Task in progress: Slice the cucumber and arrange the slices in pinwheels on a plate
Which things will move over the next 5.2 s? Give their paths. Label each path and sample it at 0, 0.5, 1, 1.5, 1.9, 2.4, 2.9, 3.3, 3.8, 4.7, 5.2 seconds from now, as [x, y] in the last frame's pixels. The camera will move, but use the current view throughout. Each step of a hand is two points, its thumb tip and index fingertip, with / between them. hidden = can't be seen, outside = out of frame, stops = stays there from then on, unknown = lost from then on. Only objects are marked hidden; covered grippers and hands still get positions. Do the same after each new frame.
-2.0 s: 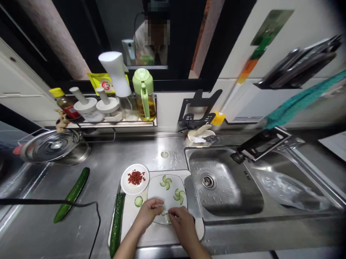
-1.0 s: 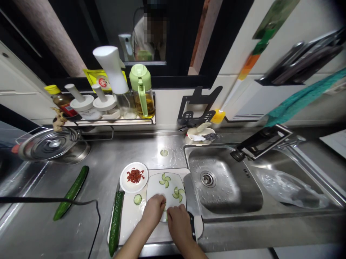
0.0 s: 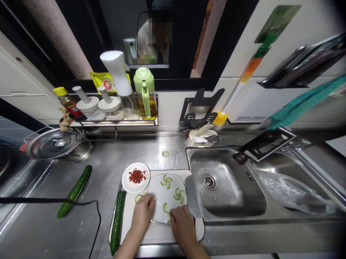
thin cucumber slice: [138, 198] [138, 198] [139, 199] [140, 200] [146, 208] [162, 214] [162, 215] [164, 211] stops
left hand: [152, 200]/[154, 203] [136, 203]/[137, 196] [136, 204]/[138, 198] [136, 203]/[138, 204] [146, 206]/[143, 207] [160, 204]/[160, 212] [163, 213]/[162, 210] [162, 208]/[160, 209] [162, 211]/[162, 214] [162, 214]/[164, 216] [162, 214]/[165, 215]
right hand: [173, 214]/[170, 217] [171, 217]/[169, 220] [172, 218]/[169, 222] [172, 218]/[169, 222] [165, 215]/[161, 212] [165, 213]/[164, 214] [167, 215]/[164, 216] [171, 205]/[170, 207] stops

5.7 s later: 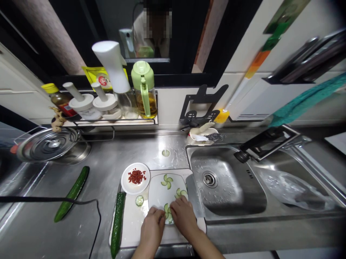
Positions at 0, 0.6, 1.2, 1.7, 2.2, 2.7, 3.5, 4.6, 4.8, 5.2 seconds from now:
thin cucumber slice: [139, 201] [139, 201] [141, 201] [151, 205] [158, 207] [159, 208] [155, 197] [154, 197] [153, 197] [151, 198]
left hand: [163, 216]/[166, 216] [135, 205]/[135, 197] [136, 204]/[138, 202] [151, 205]/[148, 206] [157, 197]/[157, 205] [159, 205]/[158, 201] [150, 198]/[152, 200] [148, 198]/[149, 196] [148, 197]/[148, 195] [137, 202]/[137, 198]
right hand: [172, 207]/[171, 210] [174, 210]/[173, 214] [175, 212]/[173, 215] [163, 209]/[159, 201] [163, 205]/[161, 208] [165, 207]/[163, 209] [162, 192]/[161, 195] [158, 191]/[158, 193] [159, 190]/[159, 194] [165, 198]/[164, 201]

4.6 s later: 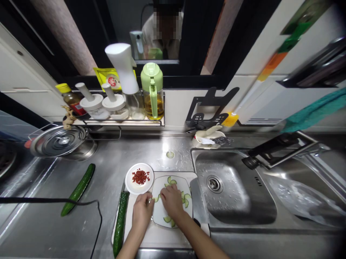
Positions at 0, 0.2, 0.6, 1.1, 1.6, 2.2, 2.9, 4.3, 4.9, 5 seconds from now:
thin cucumber slice: [143, 202] [143, 202] [143, 202] [143, 202] [155, 210] [160, 212] [158, 197] stops
left hand: [151, 199]/[152, 198] [152, 198]/[152, 197] [141, 203]/[140, 199] [141, 203]/[141, 204] [155, 209]/[152, 208] [159, 205]/[158, 210] [155, 195]/[155, 195] stops
right hand: [162, 193]/[162, 195] [162, 192]/[162, 196] [169, 201]/[167, 204] [169, 212]/[167, 214] [161, 210]/[158, 206] [165, 211]/[163, 215] [164, 203]/[163, 200] [164, 200]/[162, 198] [163, 199]/[163, 195] [163, 200]/[164, 195]

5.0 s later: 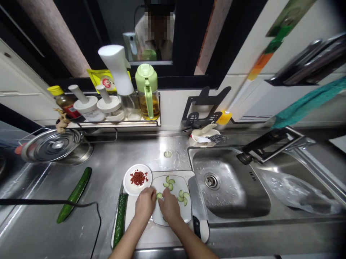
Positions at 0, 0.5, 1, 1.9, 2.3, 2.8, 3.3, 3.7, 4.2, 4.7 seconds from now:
small red chili piece: hidden hidden hidden hidden [131, 183] [141, 190] [157, 199] stops
left hand: [153, 193]/[155, 195] [153, 193]/[155, 195] [152, 192]/[155, 195] [131, 186]/[133, 184] [130, 184]/[131, 183] [139, 191]/[142, 192] [155, 200]/[157, 200] stops
right hand: [162, 199]/[163, 195] [163, 200]/[163, 196] [163, 200]/[163, 197] [172, 212]/[172, 214] [172, 213]/[172, 216] [171, 211]/[171, 215] [166, 201]/[161, 199] [163, 201]/[157, 197] stops

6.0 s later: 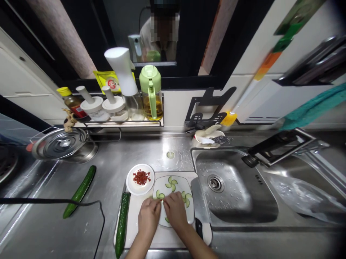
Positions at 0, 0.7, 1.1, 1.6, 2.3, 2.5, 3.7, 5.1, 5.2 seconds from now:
left hand: [158, 202]/[161, 200] [158, 202]/[161, 201] [158, 202]/[161, 201] [157, 201]/[160, 201] [157, 199]/[159, 202] [158, 199]/[159, 202] [157, 199]/[159, 201] [153, 198]/[154, 198] [146, 195]/[148, 194]

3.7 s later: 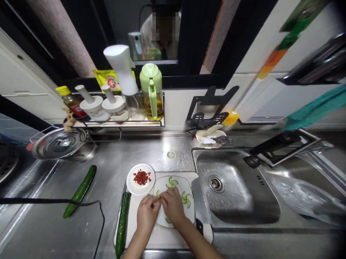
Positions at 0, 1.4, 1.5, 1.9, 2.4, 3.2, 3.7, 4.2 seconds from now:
left hand: [158, 200]/[159, 202] [153, 199]/[154, 199] [147, 195]/[148, 194] [136, 185]/[137, 183] [137, 185]/[139, 184] [151, 187]/[153, 186] [170, 185]/[172, 186] [170, 184]/[171, 186]
right hand: [164, 198]/[161, 199] [166, 200]/[162, 198] [169, 202]/[165, 200] [174, 210]/[170, 211] [175, 211]/[170, 212] [180, 204]/[175, 202] [180, 190]/[175, 189] [178, 189]/[174, 187]

